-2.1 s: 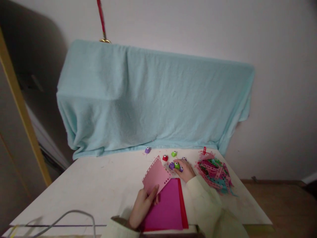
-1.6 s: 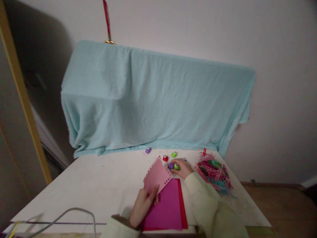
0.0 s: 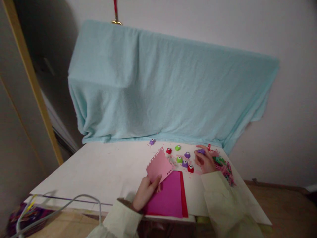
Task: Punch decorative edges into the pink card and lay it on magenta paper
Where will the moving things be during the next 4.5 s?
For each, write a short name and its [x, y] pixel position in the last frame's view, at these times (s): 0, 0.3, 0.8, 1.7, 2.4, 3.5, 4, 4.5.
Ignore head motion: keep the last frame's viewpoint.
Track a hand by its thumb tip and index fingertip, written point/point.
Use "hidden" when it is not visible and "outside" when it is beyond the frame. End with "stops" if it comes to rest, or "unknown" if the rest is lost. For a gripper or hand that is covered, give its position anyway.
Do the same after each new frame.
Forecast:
purple craft punch: [201, 153] [184, 171] [175, 178] hidden [167, 179] [168, 178] [168, 177] [169, 176]
right hand: [197, 153]/[197, 147] [187, 165]/[179, 162] [173, 180]/[172, 170] unknown

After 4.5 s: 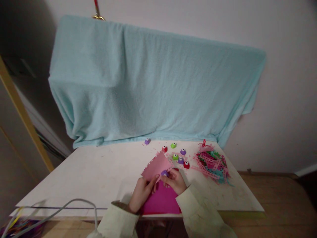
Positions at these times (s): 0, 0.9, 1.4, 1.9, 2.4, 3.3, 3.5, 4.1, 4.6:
left hand: [158, 176]/[156, 192] [158, 177]/[157, 191] [157, 176]/[157, 188] [156, 175]/[156, 188] [157, 177]/[157, 187] [158, 178]/[157, 185] [158, 178]/[158, 183] [157, 177]/[157, 186] [158, 177]/[158, 187]
right hand: [162, 177]/[164, 177] [163, 175]/[167, 181] [164, 174]/[165, 174] [162, 177]/[163, 175] [160, 178]/[162, 177] [163, 177]/[166, 180] [163, 177]/[166, 181] [165, 171]/[164, 176] [164, 174]/[163, 177]

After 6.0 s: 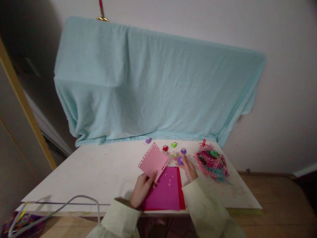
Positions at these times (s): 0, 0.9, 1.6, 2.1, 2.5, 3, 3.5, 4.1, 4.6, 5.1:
purple craft punch: [180, 161] [174, 167] [168, 165] [161, 169] [161, 170] [161, 170] [160, 173] stops
left hand: [156, 172]/[157, 184] [155, 169]/[158, 178] [153, 170]/[154, 180] [152, 169]/[153, 179] [151, 170]/[152, 177] [152, 170]/[152, 177] [154, 171]/[152, 178] [155, 173]/[154, 178] stops
right hand: [182, 158]/[176, 159] [176, 162]/[170, 164] [165, 169]/[167, 164] [159, 174]/[161, 168] [159, 175]/[161, 169] [159, 174]/[161, 169] [157, 177]/[158, 170] stops

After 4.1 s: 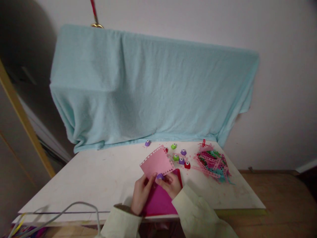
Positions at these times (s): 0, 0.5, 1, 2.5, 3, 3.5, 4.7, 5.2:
purple craft punch: [160, 177] [160, 177] [161, 177] [162, 177] [161, 175] [160, 175] [174, 170] [168, 174]
right hand: [157, 181]/[158, 174] [158, 179]/[158, 175] [157, 180]/[158, 175] [159, 180]/[159, 175] [159, 178]/[159, 174] [158, 179]/[158, 174] [177, 162]/[172, 171] [168, 164]/[165, 174]

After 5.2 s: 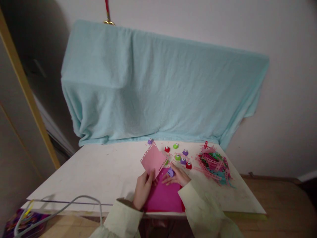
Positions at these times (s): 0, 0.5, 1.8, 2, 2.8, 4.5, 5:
purple craft punch: [170, 173] [177, 166] [171, 169] [171, 165] [172, 161] hidden hidden
right hand: [171, 163]/[168, 173] [178, 161]/[174, 165] [174, 164]/[169, 163] [170, 167]/[170, 162] [171, 161]/[170, 160] [150, 145]/[147, 141] [152, 142]/[153, 139]

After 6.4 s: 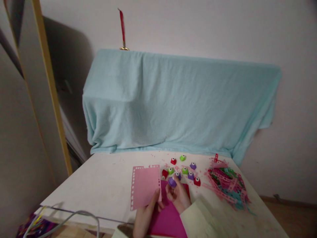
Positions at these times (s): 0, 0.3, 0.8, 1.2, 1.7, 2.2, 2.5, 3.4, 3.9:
pink card with punched edges: [146, 187] [152, 183] [151, 179] [150, 178] [148, 179] [149, 179] [150, 179] stops
purple craft punch: [172, 182] [171, 183] [171, 183] [166, 189] [166, 187] [165, 188] [165, 188] stops
left hand: [159, 192]/[162, 206] [163, 192]/[163, 210] [158, 188]/[161, 210] [158, 187]/[160, 211] [157, 187]/[159, 212] [157, 187]/[159, 211] [158, 188]/[160, 211] [160, 191]/[161, 210] [159, 191]/[162, 208]
right hand: [174, 176]/[169, 181] [172, 178]/[169, 184] [175, 176]/[168, 187] [167, 182]/[165, 196] [166, 182]/[166, 193] stops

